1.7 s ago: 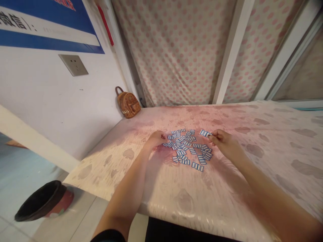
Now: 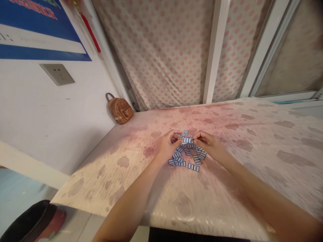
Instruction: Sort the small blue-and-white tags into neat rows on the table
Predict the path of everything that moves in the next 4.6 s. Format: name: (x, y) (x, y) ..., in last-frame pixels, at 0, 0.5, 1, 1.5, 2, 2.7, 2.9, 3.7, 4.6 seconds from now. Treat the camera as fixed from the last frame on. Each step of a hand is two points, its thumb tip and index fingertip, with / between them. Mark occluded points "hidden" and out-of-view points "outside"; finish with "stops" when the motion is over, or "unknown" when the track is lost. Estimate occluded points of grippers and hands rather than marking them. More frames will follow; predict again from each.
blue-and-white striped tag: (188, 141) (189, 142) (198, 138) (193, 138) (182, 137) (187, 141) (191, 145) (187, 138) (188, 139)
blue-and-white striped tag: (183, 137) (185, 142) (174, 135) (172, 134) (168, 134) (173, 135) (178, 138) (183, 138) (185, 140)
left hand: (182, 140)/(182, 135) (187, 138)/(186, 141) (171, 134)/(171, 137) (168, 136)/(170, 137) (164, 134)/(166, 136) (169, 136)/(171, 137) (173, 139)/(175, 140) (181, 138)/(182, 141) (183, 140)/(184, 142)
right hand: (193, 140)/(195, 142) (193, 142)/(196, 144) (202, 138)/(205, 141) (199, 139)/(201, 142) (187, 139)/(186, 138) (192, 140)/(193, 146) (197, 143)/(197, 148) (189, 141)/(193, 142) (189, 141)/(192, 144)

